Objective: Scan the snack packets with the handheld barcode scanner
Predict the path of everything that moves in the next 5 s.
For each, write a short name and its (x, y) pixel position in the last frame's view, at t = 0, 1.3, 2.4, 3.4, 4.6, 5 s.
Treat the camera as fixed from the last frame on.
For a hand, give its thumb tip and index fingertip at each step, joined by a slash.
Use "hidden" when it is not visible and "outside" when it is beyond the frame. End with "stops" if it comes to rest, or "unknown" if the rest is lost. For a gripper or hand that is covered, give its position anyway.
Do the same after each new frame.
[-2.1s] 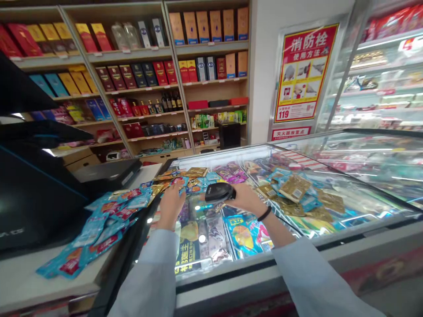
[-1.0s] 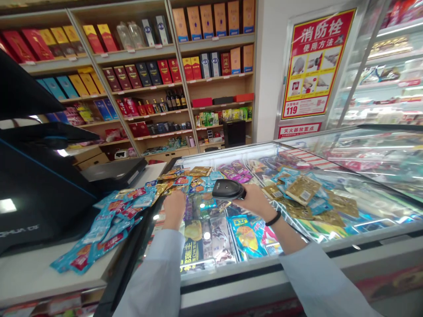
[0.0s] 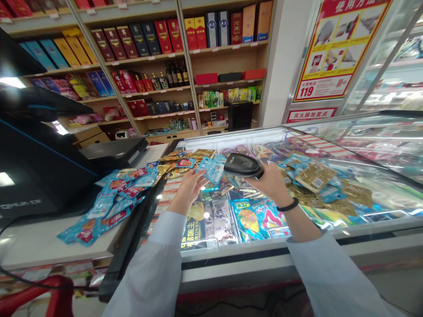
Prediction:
black handheld barcode scanner: (243, 166) (240, 168) (342, 156) (337, 156) (234, 166) (238, 166)
blue snack packet: (212, 169) (193, 164) (289, 171) hidden hidden hidden
blue snack packet: hidden hidden hidden hidden (183, 163) (196, 162)
left hand: (207, 170)/(203, 168) (195, 166)/(185, 158) (285, 172)/(280, 164) (272, 165)/(271, 158) (192, 170)/(196, 169) (192, 163)/(190, 163)
right hand: (243, 175)/(247, 171) (242, 177)/(244, 170) (342, 166)/(344, 162) (335, 166)/(339, 163) (236, 175)/(238, 168) (239, 176)/(242, 169)

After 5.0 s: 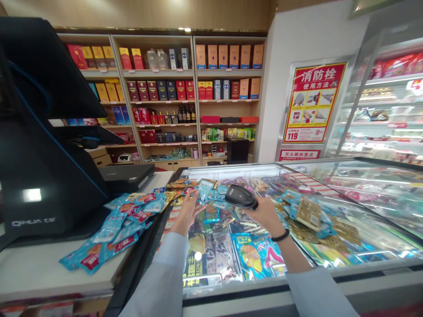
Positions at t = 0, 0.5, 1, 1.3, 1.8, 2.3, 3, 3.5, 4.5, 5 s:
black handheld barcode scanner: (241, 197) (239, 198) (239, 199) (240, 199) (240, 199) (239, 191) (314, 189) (334, 207) (235, 193) (238, 193)
blue snack packet: (205, 191) (205, 196) (202, 193) (202, 192) (203, 194) (209, 192) (295, 206) (300, 206) stops
left hand: (201, 191)/(198, 191) (206, 193)/(202, 191) (202, 190)/(198, 188) (201, 190)/(198, 189) (201, 190)/(198, 189) (206, 193)/(201, 188) (293, 204)/(285, 197) unknown
right hand: (242, 206)/(244, 201) (242, 207)/(243, 202) (240, 208)/(242, 200) (239, 208)/(242, 200) (240, 208)/(242, 201) (242, 202)/(243, 192) (317, 198)/(321, 195) (337, 214)/(340, 210) (239, 201)/(240, 193) (241, 200)/(245, 196)

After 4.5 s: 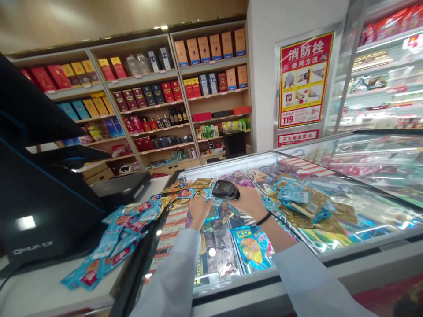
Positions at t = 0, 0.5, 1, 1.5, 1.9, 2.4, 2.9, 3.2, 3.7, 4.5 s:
black handheld barcode scanner: (225, 190) (228, 189) (230, 188) (229, 188) (231, 186) (226, 190) (228, 190) (228, 190) (242, 180) (306, 182)
blue snack packet: hidden hidden hidden (210, 204) (198, 191) (191, 189) (192, 189) (192, 189) (217, 178) (293, 193)
left hand: (212, 200)/(205, 202) (222, 203)/(214, 196) (222, 202)/(218, 195) (211, 208)/(203, 204) (204, 197)/(199, 196) (198, 193)/(195, 192) (198, 193)/(196, 190) (198, 194)/(196, 192) (226, 187)/(221, 186) (299, 193)/(296, 187)
right hand: (230, 197)/(231, 190) (231, 196)/(236, 192) (232, 195)/(237, 192) (232, 195)/(237, 193) (233, 194)/(237, 192) (230, 200)/(232, 198) (231, 199)/(233, 197) (231, 199)/(232, 196) (245, 188)/(248, 181) (312, 189)/(316, 187)

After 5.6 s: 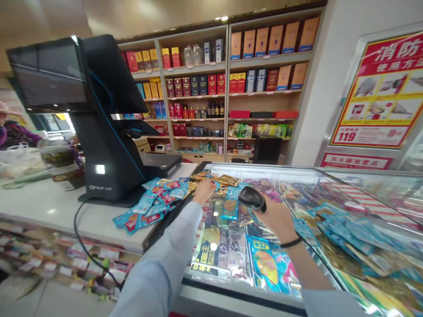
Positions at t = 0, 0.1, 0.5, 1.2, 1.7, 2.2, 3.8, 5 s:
black handheld barcode scanner: (252, 199) (257, 199) (259, 196) (256, 198) (265, 194) (263, 195) (266, 192) outside
gold snack packet: hidden hidden hidden hidden (227, 193) (231, 191) (236, 197) (374, 235)
bunch of gold snack packets: (206, 180) (209, 179) (221, 181) (212, 195) stops
left hand: (213, 186)/(211, 182) (218, 182)/(214, 178) (235, 184)/(233, 178) (219, 209)/(215, 200) (225, 193)/(224, 192) (231, 197)/(224, 189) (234, 202)/(232, 189) (365, 233)/(347, 218)
right hand: (256, 206)/(260, 196) (260, 206)/(263, 197) (264, 204)/(266, 196) (258, 207)/(260, 204) (264, 202)/(268, 202) (263, 205)/(265, 201) (269, 202)/(271, 198) (417, 240)/(421, 247)

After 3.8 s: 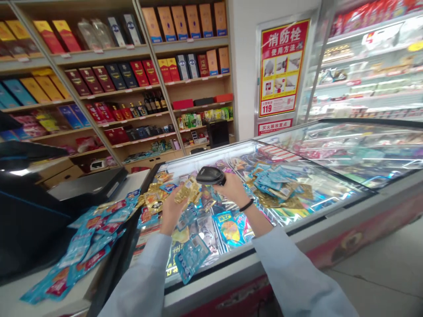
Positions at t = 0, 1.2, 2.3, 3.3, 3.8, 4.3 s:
black handheld barcode scanner: (211, 176) (298, 164) (200, 186) stops
gold snack packet: (186, 192) (280, 177) (273, 180) stops
blue snack packet: (190, 214) (190, 214) (188, 211) (159, 196) stops
left hand: (189, 197)/(184, 185) (277, 178)/(268, 172) (192, 214)/(186, 209) (162, 192)/(160, 192) stops
right hand: (214, 184)/(216, 180) (296, 171)/(299, 174) (203, 194)/(206, 192) (200, 195)/(204, 193) stops

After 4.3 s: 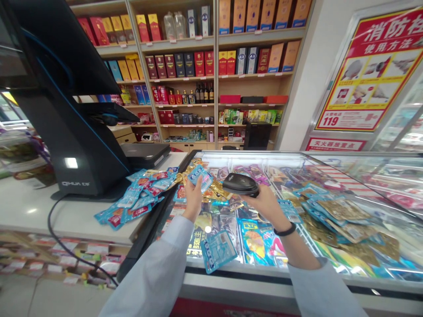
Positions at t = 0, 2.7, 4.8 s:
blue snack packet: (200, 178) (291, 210) (291, 210)
blue snack packet: (219, 250) (219, 250) (206, 177)
left hand: (202, 176)/(200, 174) (260, 145)/(254, 141) (204, 174)/(202, 169)

